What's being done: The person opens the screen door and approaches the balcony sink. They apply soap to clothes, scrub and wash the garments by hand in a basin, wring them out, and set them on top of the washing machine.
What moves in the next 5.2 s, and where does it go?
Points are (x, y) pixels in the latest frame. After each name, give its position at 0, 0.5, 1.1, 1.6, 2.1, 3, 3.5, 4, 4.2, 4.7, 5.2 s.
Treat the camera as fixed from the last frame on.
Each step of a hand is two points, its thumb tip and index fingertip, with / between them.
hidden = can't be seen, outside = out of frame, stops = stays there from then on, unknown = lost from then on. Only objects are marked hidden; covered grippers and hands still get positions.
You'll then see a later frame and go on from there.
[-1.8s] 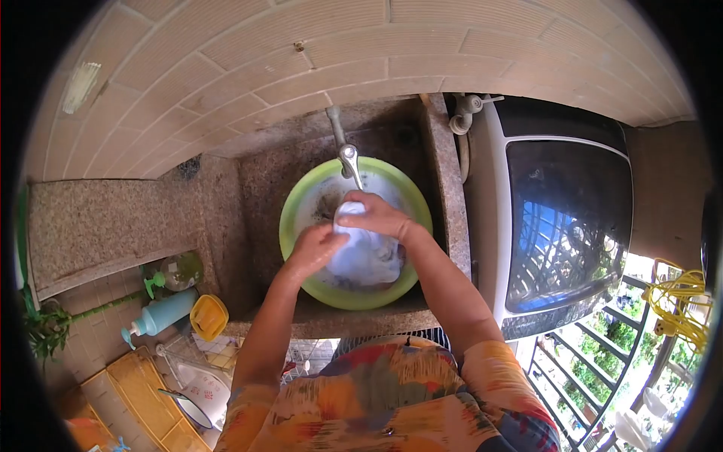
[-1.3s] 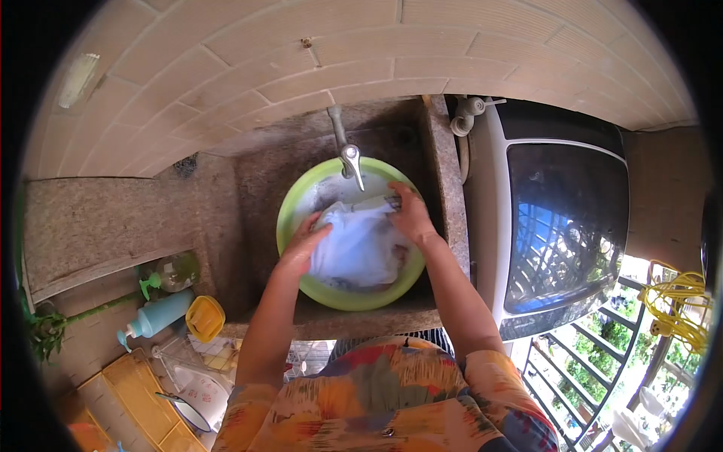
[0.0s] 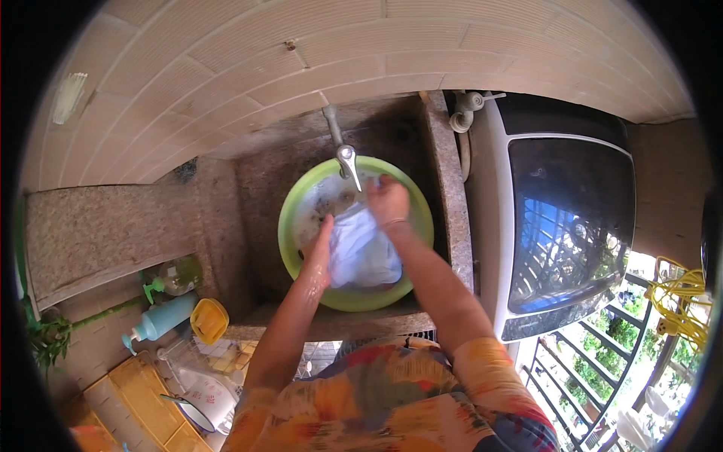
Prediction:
white garment: (359, 246) (351, 240) (369, 250) (352, 232) (359, 244) (312, 237) (340, 262) (352, 239) (351, 238) (346, 243) (366, 242)
left hand: (328, 217)/(338, 217) (323, 209)/(329, 200) (321, 216)/(339, 216) (335, 220)/(332, 204) (310, 208)/(329, 205) (275, 215)/(296, 204) (325, 244)/(329, 229) (313, 226)/(322, 224) (333, 224)/(326, 217) (320, 207)/(341, 205) (336, 216)/(347, 213)
right hand: (360, 189)/(368, 191) (358, 208)/(361, 208) (303, 257)/(305, 253) (370, 211)/(378, 197) (309, 275)/(306, 259) (332, 245)/(328, 234) (349, 259)/(337, 241) (372, 206)/(381, 186) (370, 217)/(379, 193) (315, 283)/(310, 260) (315, 229)/(323, 218)

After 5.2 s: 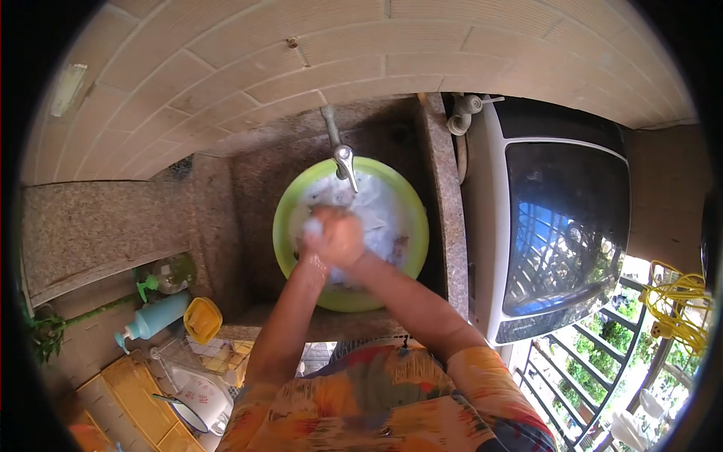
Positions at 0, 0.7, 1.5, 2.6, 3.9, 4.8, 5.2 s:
white garment: (361, 243) (356, 231) (348, 248) (331, 239) (356, 237) (343, 239) (354, 245)
left hand: (331, 216)/(343, 214) (312, 212)/(319, 205) (331, 222)/(339, 221) (299, 231)/(306, 220) (308, 215)/(324, 217) (303, 207)/(322, 202) (307, 208)/(332, 201)
right hand: (310, 229)/(318, 218) (323, 241)/(323, 225) (340, 204)/(349, 203) (370, 212)/(371, 196) (308, 241)/(311, 241) (307, 276)/(304, 261) (292, 269)/(292, 257)

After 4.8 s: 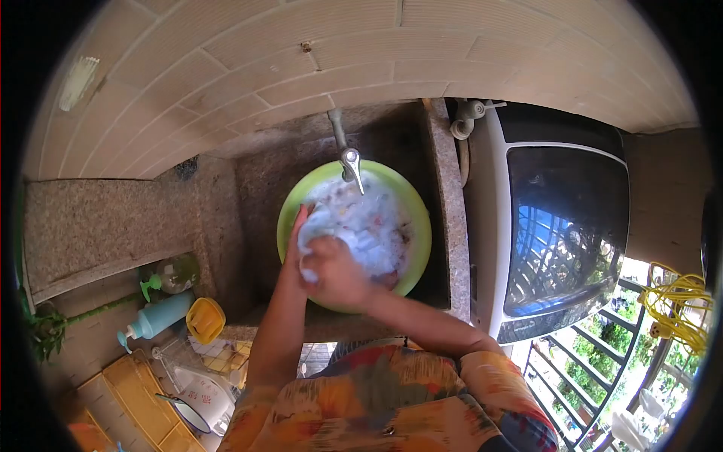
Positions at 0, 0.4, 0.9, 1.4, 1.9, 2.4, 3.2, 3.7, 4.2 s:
white garment: (348, 241) (359, 247) (344, 235) (341, 242) (361, 250) (343, 235) (352, 246) (339, 262) (333, 251)
left hand: (309, 209)/(327, 204) (312, 209)/(337, 203) (317, 215)/(328, 207) (314, 210)/(322, 204) (306, 213)/(326, 207) (315, 217)/(324, 213) (308, 210)/(323, 209) (323, 220)/(341, 221) (342, 237)/(341, 214)
right hand: (313, 276)/(310, 261) (298, 269)/(298, 257) (364, 197)/(370, 193) (351, 222)/(353, 218) (298, 269)/(297, 262) (368, 195)/(372, 192) (300, 277)/(297, 266) (327, 224)/(331, 225) (329, 271)/(328, 207)

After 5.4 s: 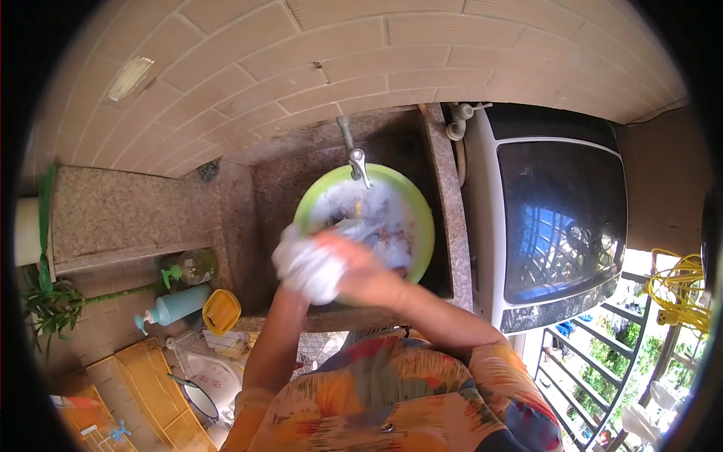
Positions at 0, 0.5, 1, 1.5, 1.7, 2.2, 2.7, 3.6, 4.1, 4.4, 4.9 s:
white garment: (310, 266) (358, 246) (335, 256) (359, 244) (365, 244) (353, 249) (392, 267) (389, 264) (426, 257) (432, 261) (460, 240)
left hand: (320, 236)/(340, 226) (319, 235)/(346, 227) (313, 236)/(339, 227) (358, 249)/(353, 240) (367, 252)/(364, 242) (333, 236)/(329, 229) (393, 273)/(391, 270) (360, 268)/(355, 246) (304, 241)/(291, 227) stops
right hand: (330, 277)/(314, 243) (395, 219)/(374, 213) (357, 252)/(344, 228) (370, 216)/(352, 214) (368, 220)/(352, 221) (381, 222)/(355, 229) (349, 240)/(341, 242) (367, 243)/(362, 247) (408, 228)/(401, 238) (417, 230)/(410, 238) (503, 201)/(494, 202)

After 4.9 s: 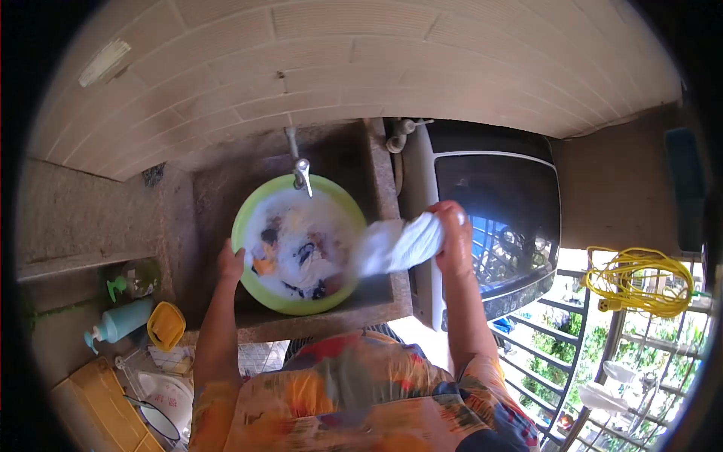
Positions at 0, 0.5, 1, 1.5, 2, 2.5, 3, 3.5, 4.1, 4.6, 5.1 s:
white garment: (400, 245) (456, 208) stops
red patterned garment: (333, 284) (333, 284) (333, 284) (315, 270) (322, 260) (324, 254) (273, 243) (272, 238) (246, 264) (260, 253) (262, 252)
left hand: (242, 249)/(232, 240) (241, 250)/(224, 232) (292, 279)/(296, 265) (298, 282)/(300, 259) (297, 279)/(300, 273) (328, 261)/(324, 238) (255, 223)/(275, 208) (222, 240)/(232, 233) (238, 254)/(252, 243) (234, 268)/(244, 253) (243, 275)/(253, 260)
right hand: (440, 209)/(432, 210) (491, 186)/(499, 184) (321, 274)/(314, 252) (320, 263)/(320, 254) (329, 240)/(328, 237) (323, 250)/(320, 243) (300, 257)/(301, 219) (334, 217)/(325, 209) (243, 315)/(225, 304) (172, 333)/(151, 324) (163, 331)/(147, 327)

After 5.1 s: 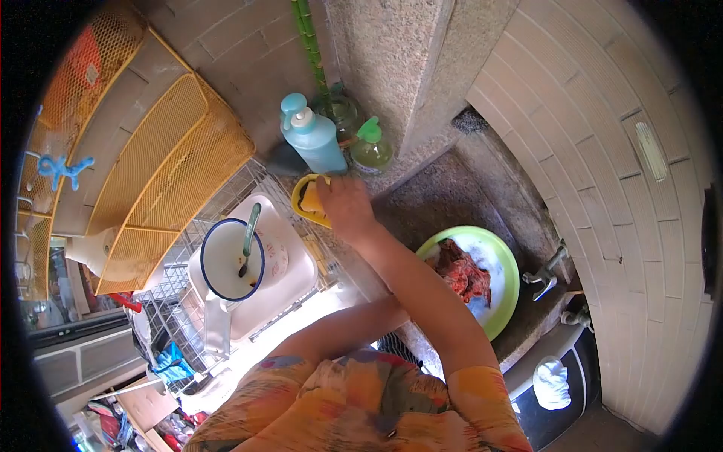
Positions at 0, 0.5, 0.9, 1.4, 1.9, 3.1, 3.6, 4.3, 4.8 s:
red patterned garment: (461, 275) (468, 275) (458, 277) (467, 287) (510, 306) (487, 307) (501, 321) (484, 307) (497, 310)
yellow soap bar: (315, 198) (348, 200) (417, 269) (469, 322) hidden (506, 342) (450, 325) (455, 321) (458, 319)
left hand: (431, 266)/(440, 264) (438, 266)/(452, 264) (462, 273)/(478, 265) (492, 298)/(496, 290) (494, 279)/(501, 285) (445, 278)/(458, 265) (502, 286)/(512, 291) (518, 319)/(517, 313) (494, 275)/(501, 290)
right hand: (333, 205)/(324, 182) (354, 219)/(354, 178) (458, 275)/(471, 261) (481, 303)/(485, 286) (488, 337)/(496, 326) (526, 333)/(532, 331) (465, 327)/(472, 322) (492, 305)/(498, 293) (464, 326)/(474, 317)

